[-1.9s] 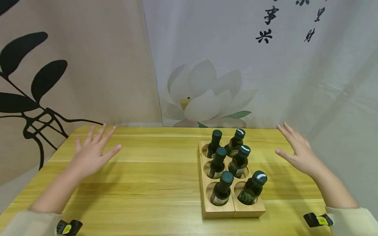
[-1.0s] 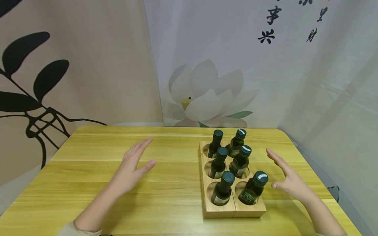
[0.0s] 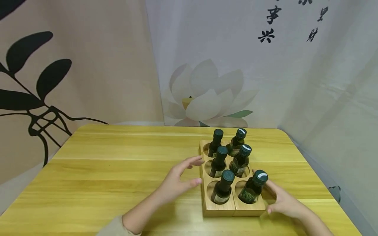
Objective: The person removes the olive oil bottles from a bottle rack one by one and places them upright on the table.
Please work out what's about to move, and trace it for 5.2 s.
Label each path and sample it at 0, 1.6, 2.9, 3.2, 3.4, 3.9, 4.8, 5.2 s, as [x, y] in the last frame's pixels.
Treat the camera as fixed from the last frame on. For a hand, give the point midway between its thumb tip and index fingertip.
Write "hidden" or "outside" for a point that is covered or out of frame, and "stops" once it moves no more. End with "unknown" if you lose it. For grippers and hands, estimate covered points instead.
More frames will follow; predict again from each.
dark olive oil bottle with pale label: [223, 189] [223, 190] [213, 170] [204, 158] [199, 151] [191, 135] [188, 140] [188, 146]
left hand: [199, 168] [227, 176] [214, 153] [205, 141] [200, 133] [191, 117] [186, 124] [186, 131]

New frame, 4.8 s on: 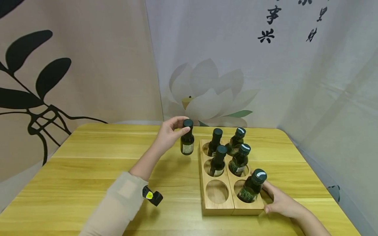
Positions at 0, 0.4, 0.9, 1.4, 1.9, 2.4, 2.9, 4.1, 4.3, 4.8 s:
dark olive oil bottle with pale label: [187, 140] [187, 145] [186, 148] stops
dark olive oil bottle with pale label: [217, 163] [217, 163] [217, 163] [217, 163] [217, 163] [217, 163] [218, 163] [214, 156] [210, 152] [197, 145]
left hand: [186, 124] [186, 130] [184, 133] [190, 124] [209, 139] [219, 149] [219, 150] [215, 138] [212, 134] [197, 125]

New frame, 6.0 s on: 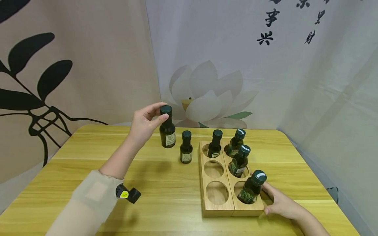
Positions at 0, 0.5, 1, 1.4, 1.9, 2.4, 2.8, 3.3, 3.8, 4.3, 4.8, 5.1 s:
dark olive oil bottle with pale label: [167, 130] [168, 138] [168, 145] [168, 149] stops
left hand: [165, 111] [165, 121] [165, 129] [164, 134] [168, 122] [193, 120] [210, 125] [214, 129] [217, 132] [217, 132] [218, 127] [219, 123]

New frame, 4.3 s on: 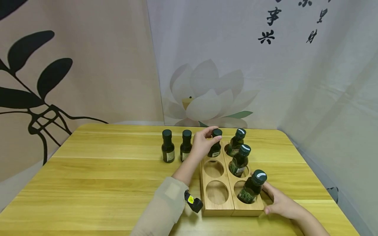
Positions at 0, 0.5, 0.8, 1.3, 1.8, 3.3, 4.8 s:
dark olive oil bottle with pale label: [215, 146] [216, 143] [217, 140] [215, 137] [202, 138] [149, 137] [147, 148]
left hand: [217, 132] [219, 127] [220, 122] [219, 119] [205, 119] [145, 117] [143, 132]

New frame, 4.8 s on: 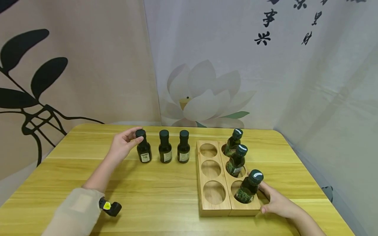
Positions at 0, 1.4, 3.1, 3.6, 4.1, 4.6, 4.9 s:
olive oil bottle with green label: [249, 188] [249, 188] [248, 189] [248, 185] [246, 175] [232, 161] [218, 155]
left hand: [140, 132] [184, 131] [256, 175] [257, 171] [255, 159] [238, 144] [223, 137]

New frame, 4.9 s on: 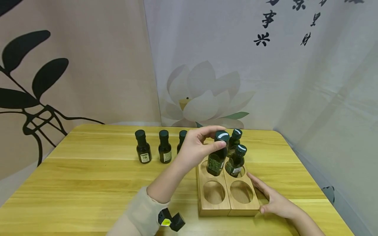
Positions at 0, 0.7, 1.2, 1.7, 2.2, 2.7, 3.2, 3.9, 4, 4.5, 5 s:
olive oil bottle with green label: [217, 155] [190, 147] [181, 145] [182, 157] [184, 164] stops
left hand: [222, 137] [192, 129] [181, 127] [182, 139] [183, 148] [185, 145] [203, 140] [234, 145] [235, 146] [238, 147] [240, 148]

